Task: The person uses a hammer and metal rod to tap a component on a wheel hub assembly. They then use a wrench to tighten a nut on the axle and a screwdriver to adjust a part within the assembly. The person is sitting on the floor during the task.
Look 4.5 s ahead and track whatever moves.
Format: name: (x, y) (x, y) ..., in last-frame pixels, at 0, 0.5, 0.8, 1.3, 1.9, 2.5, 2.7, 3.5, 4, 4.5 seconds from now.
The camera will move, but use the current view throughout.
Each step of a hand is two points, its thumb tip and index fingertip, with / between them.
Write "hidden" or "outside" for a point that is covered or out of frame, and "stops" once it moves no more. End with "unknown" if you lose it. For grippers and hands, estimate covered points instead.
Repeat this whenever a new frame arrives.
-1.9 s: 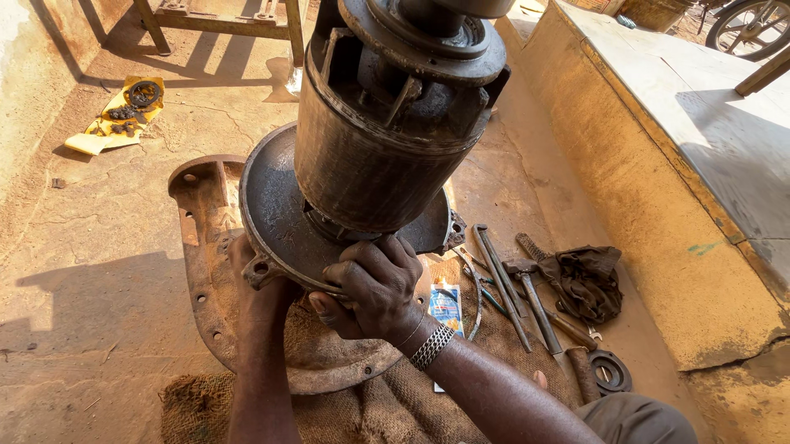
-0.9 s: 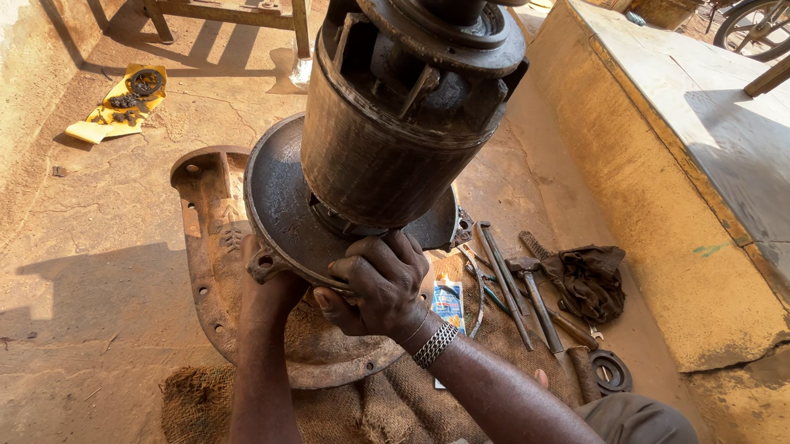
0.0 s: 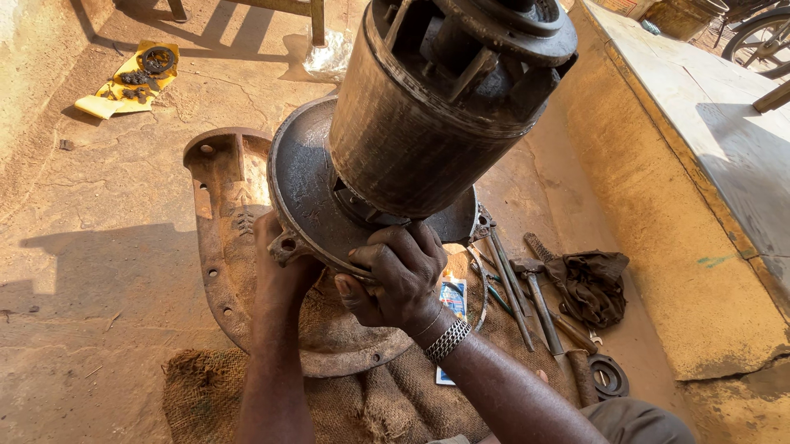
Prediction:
silver double open-ended wrench: hidden hidden hidden hidden hidden hidden hidden hidden (246, 358) (171, 331)
left hand: (323, 233)/(314, 224) (318, 229)/(309, 223) (320, 235)/(308, 224) (321, 241)/(304, 214) (324, 235)/(312, 222) (322, 234)/(303, 212) (315, 246)/(299, 220) (317, 219)/(311, 209) (320, 342)/(311, 334) (251, 256)/(238, 249)
right hand: (338, 273)/(357, 260) (338, 273)/(359, 260) (340, 270)/(359, 259) (343, 269)/(365, 257) (346, 267)/(365, 257) (341, 270)/(364, 259) (341, 271)/(363, 261) (342, 268)/(365, 257) (361, 338)/(366, 329) (407, 365)/(404, 354)

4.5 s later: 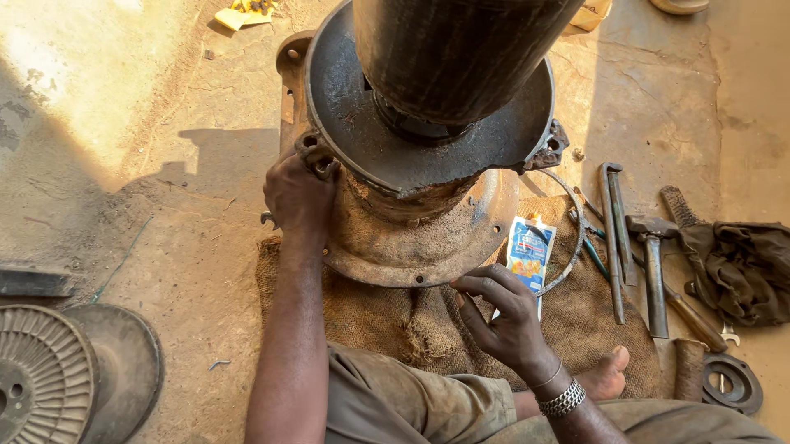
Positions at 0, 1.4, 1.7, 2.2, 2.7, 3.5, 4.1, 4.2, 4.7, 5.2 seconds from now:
long screwdriver with amber handle: (670, 298) (670, 298) (640, 272) (664, 275) outside (580, 244) (556, 238) (531, 226) (510, 207) (501, 211)
silver double open-ended wrench: (269, 220) (653, 248) stops
left hand: (333, 165)/(322, 156) (332, 192)/(318, 132) (228, 164)/(281, 90) (245, 158)/(270, 96) (305, 145)/(313, 85) (302, 126)/(303, 79) (308, 126)/(308, 84) (313, 130)/(306, 81) (288, 137)/(301, 82) (272, 132)/(299, 86)
right hand: (459, 296)/(456, 284) (681, 283)/(673, 269) (647, 298)/(655, 285) (675, 304)/(685, 299) (750, 291)/(741, 276) (564, 269)/(541, 233) (544, 258)/(524, 230) (528, 245)/(512, 228) (504, 215)/(511, 223) (492, 221)/(501, 230)

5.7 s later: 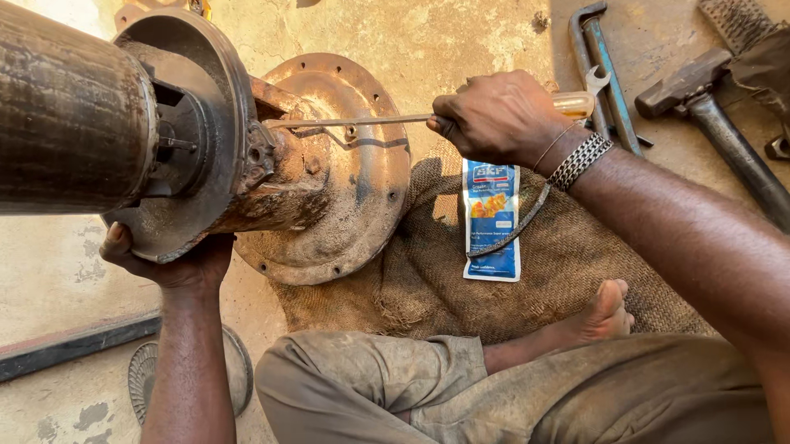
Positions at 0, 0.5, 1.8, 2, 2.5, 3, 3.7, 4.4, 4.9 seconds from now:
long screwdriver with amber handle: (426, 118) (418, 100) (411, 168) (445, 151) (508, 57) (540, 81) stops
left hand: (116, 229)/(152, 155) (116, 220)/(151, 153) (124, 225)/(144, 166) (129, 228)/(145, 172) (143, 246)/(154, 195) (125, 247)/(131, 205) (141, 253)/(142, 217) (160, 249)/(156, 218) (168, 247)/(162, 219)
right hand: (432, 119)/(471, 127) (422, 104)/(460, 100) (423, 173)/(459, 172) (465, 153)/(496, 154) (518, 82)/(527, 64) (300, 134)/(276, 120) (306, 107)/(272, 55) (304, 167)/(260, 107) (337, 129)/(315, 96)

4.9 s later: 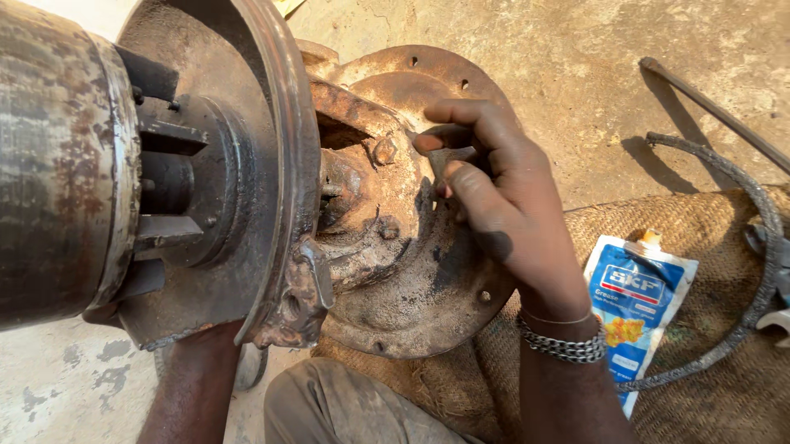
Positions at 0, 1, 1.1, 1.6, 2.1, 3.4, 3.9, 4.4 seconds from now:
curved gray packing rope: (773, 247) (773, 247) (773, 247) (773, 247) (773, 247) outside outside outside
left hand: (208, 240)/(211, 198) (610, 422)/(616, 376) (624, 348)/(628, 305) (615, 215)/(623, 208) (463, 165)/(461, 165) (626, 417)/(643, 359) (582, 398)/(609, 362) outside/(612, 421)
right hand: (458, 170)/(439, 108) outside outside outside outside outside outside unknown

